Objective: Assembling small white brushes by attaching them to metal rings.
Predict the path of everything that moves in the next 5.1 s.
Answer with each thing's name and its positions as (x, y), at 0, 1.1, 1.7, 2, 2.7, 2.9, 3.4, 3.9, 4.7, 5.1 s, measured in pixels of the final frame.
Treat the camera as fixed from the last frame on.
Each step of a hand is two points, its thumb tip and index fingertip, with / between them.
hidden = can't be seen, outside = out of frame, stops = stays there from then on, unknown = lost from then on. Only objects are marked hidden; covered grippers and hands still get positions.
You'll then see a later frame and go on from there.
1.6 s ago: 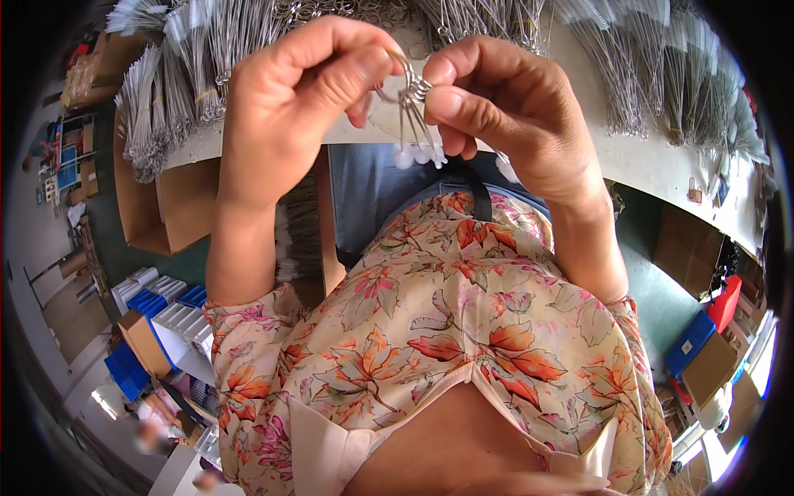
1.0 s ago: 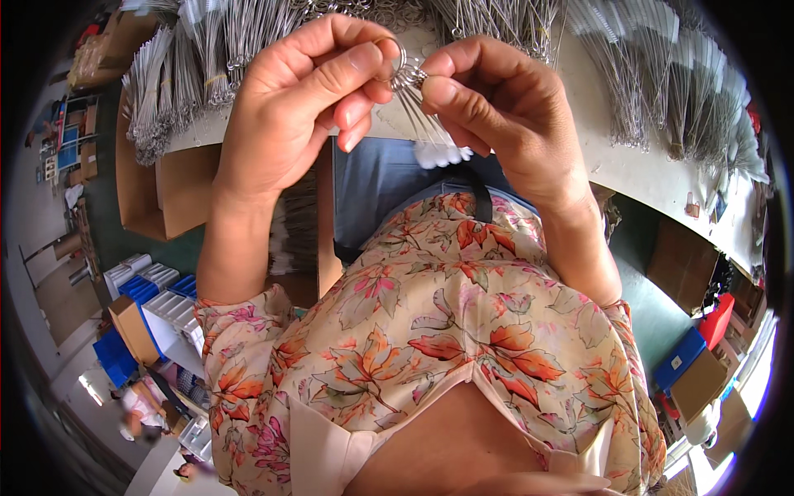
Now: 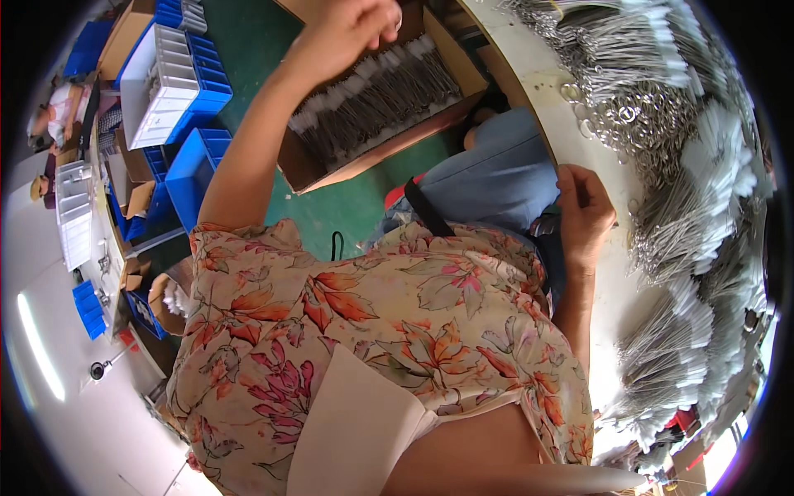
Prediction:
left hand: (392, 16)/(398, 22) outside outside unknown
right hand: (568, 173)/(565, 168) (583, 221)/(585, 213) (757, 267)/(753, 260) (741, 186)/(737, 190) (759, 340)/(757, 341) (744, 324)/(743, 325) unknown

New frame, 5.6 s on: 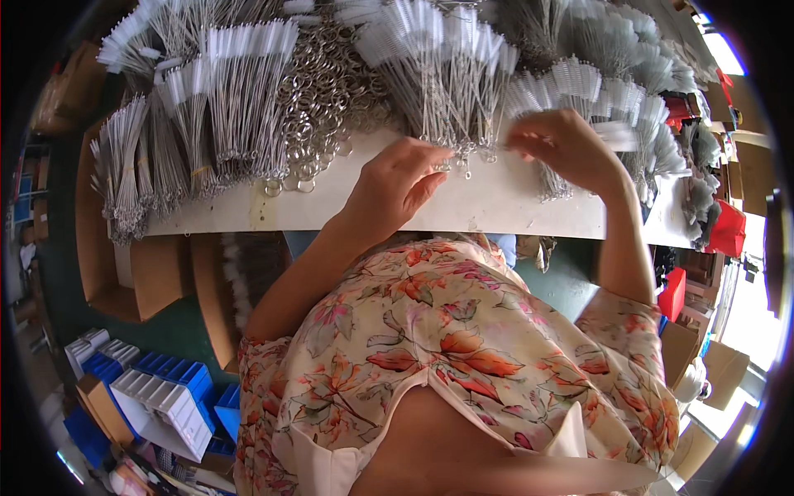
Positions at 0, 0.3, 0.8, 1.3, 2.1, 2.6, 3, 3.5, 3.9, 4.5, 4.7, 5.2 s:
bunch of white wire brushes: (564, 139) (512, 197) (554, 181) (456, 148) (420, 157) (485, 139) (399, 134) (387, 150) (421, 153) (394, 157) (394, 153) (397, 161)
metal split ring: hidden hidden hidden (342, 79) (371, 123) (362, 159) (359, 136) (348, 127) (346, 124) (350, 127) (351, 119) (359, 126)
left hand: (438, 178)/(449, 154) (435, 202)/(436, 185) (388, 110)/(386, 99) (345, 78)/(339, 77) (371, 110)/(379, 88) (367, 149)/(386, 128) (366, 137)/(355, 87) (341, 132)/(352, 89) (345, 124)/(356, 93) (348, 134)/(350, 102) (348, 127)/(347, 96) (356, 141)/(357, 105)
right hand: (516, 144)/(519, 150) (459, 198)/(455, 200) (491, 177)/(491, 177) (436, 127)/(429, 125) (402, 143)/(397, 137) (400, 172)/(390, 161) (400, 113)/(382, 122) (373, 146)/(371, 145) (370, 141)/(377, 119) (376, 135)/(379, 117) (377, 125)/(374, 105) (382, 131)/(377, 110)

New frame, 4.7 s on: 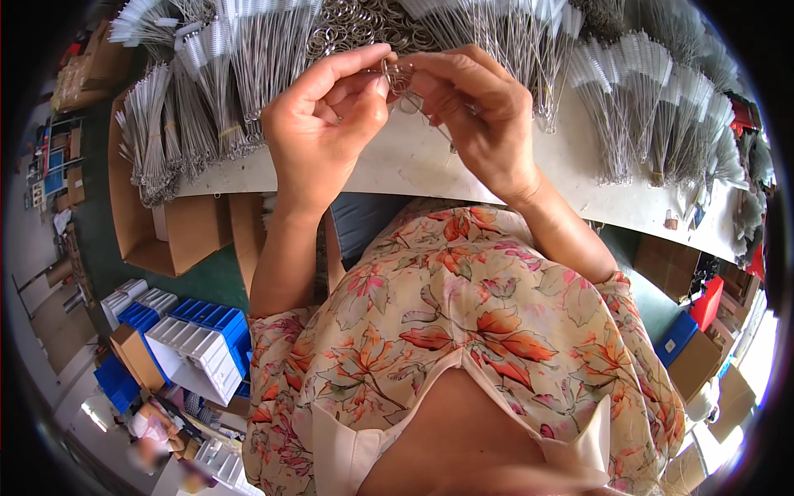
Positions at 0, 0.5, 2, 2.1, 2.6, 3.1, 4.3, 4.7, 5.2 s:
bunch of white wire brushes: (440, 114) (444, 124) (450, 168) stops
metal split ring: (391, 74) (400, 83) (346, 176) stops
bunch of white wire brushes: hidden hidden hidden (248, 37) (146, 126) (108, 92) outside (470, 130) (459, 110)
left hand: (383, 86)/(380, 50) (393, 102)/(392, 62) (281, 40)/(280, 45) (250, 40)/(251, 42) (166, 123)/(165, 124) (122, 101)/(123, 94) (482, 28)/(493, 0) (482, 106)/(502, 87) (440, 138)/outside
right hand: (418, 85)/(414, 62) (423, 92)/(417, 68) (564, 44)/(573, 47) (573, 46)/(582, 46) (643, 54)/(629, 44) (615, 100)/(614, 97) (525, 15)/outside (517, 22)/(494, 16) (451, 102)/(436, 112)

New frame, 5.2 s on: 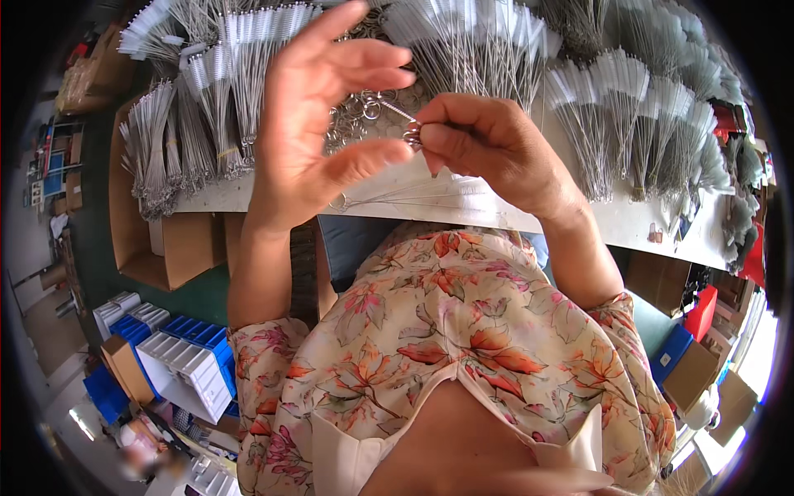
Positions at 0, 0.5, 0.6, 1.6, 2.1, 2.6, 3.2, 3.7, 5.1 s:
bunch of white wire brushes: (422, 198) (422, 198) (422, 196) (423, 179) (430, 171) (412, 134) (384, 120) (397, 155) (281, 277)
metal split ring: (340, 201) hidden hidden (358, 166) (385, 130) (389, 93) (366, 88) (358, 91) hidden
bunch of white wire brushes: (434, 139) (444, 172) (460, 206) (429, 181) (454, 171) (449, 116) (429, 112) (418, 113) (280, 277)
left hand: (411, 165)/(352, 10) (426, 179)/(435, 144) (440, 210)/(449, 182) (348, 166)/(367, 149) (360, 141)/(374, 97) (351, 97)/(370, 45) (344, 81)/(369, 64) (317, 67)/(341, 49) (319, 252)/(318, 248)
right hand: (426, 132)/(414, 141) (434, 165)/(429, 179) (453, 199)/(455, 209) (393, 182)/(385, 176) (424, 151)/(410, 165) (422, 86)/(408, 80) (412, 100)/(394, 89) (415, 120)/(398, 109) (368, 199)/(364, 199)

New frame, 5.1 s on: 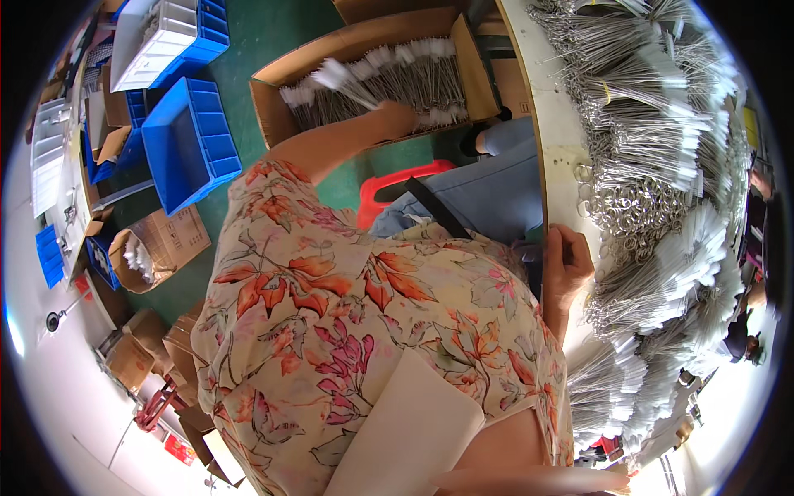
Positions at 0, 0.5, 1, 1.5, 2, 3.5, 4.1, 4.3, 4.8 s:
bunch of white wire brushes: hidden hidden hidden hidden hidden (677, 181) (717, 319) (669, 303) (616, 339)
left hand: (405, 130)/(406, 125) (402, 82)/(402, 76) (721, 105)/(718, 95) (690, 67)/(682, 62) (694, 140)/(690, 127) (673, 184)/(662, 193) (698, 324)/(703, 327) (693, 317)/(693, 319) (618, 374)/(690, 316)
right hand: (553, 232)/(553, 229) (548, 237)/(550, 234) (623, 314)/(629, 309) (702, 271)/(699, 269) (737, 316)/(735, 311) (684, 321)/(684, 325) (712, 322)/(709, 299) (686, 344)/(684, 318) (628, 310)/(627, 301)

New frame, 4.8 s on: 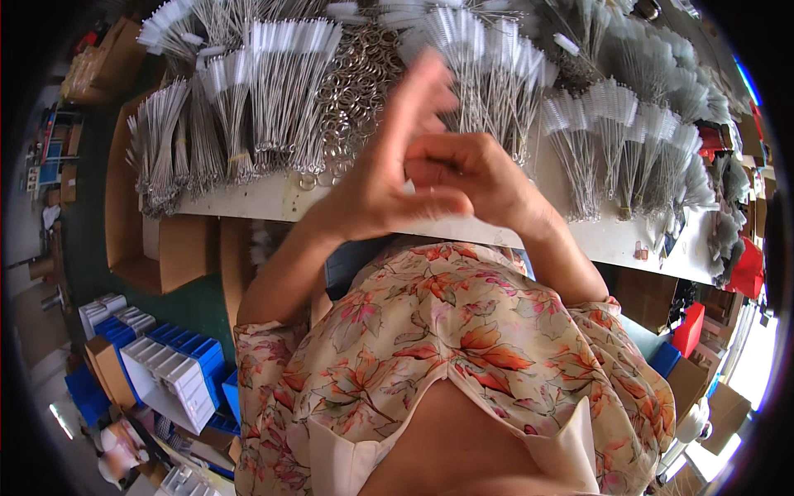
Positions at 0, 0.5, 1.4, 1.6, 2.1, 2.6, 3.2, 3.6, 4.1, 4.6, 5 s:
bunch of white wire brushes: (465, 186) (504, 225) (431, 124) (434, 134) (491, 161) (454, 125) (441, 162) (426, 158) (452, 208) stops
metal split ring: hidden hidden (397, 99) (401, 101) (405, 124) (390, 125) (392, 125) (384, 127) (382, 215) stops
left hand: (462, 229)/(430, 63) (442, 195)/(440, 180) (409, 91)/(413, 83) (400, 95)/(408, 79) (407, 115)/(418, 95) (399, 138)/(395, 96) (385, 132)/(400, 94) (379, 132)/(391, 102) (305, 79)/(290, 89) (302, 90)/(296, 94) (192, 97)/(192, 102)
right hand: (419, 173)/(410, 171) (476, 210)/(471, 215) (429, 110)/(416, 118) (429, 119)/(417, 122) (424, 156)/(425, 138) (453, 107)/(427, 115) (420, 145)/(413, 141) (407, 149)/(400, 147) (427, 190)/(422, 181) (544, 98)/(552, 98) (564, 99)/(563, 96)

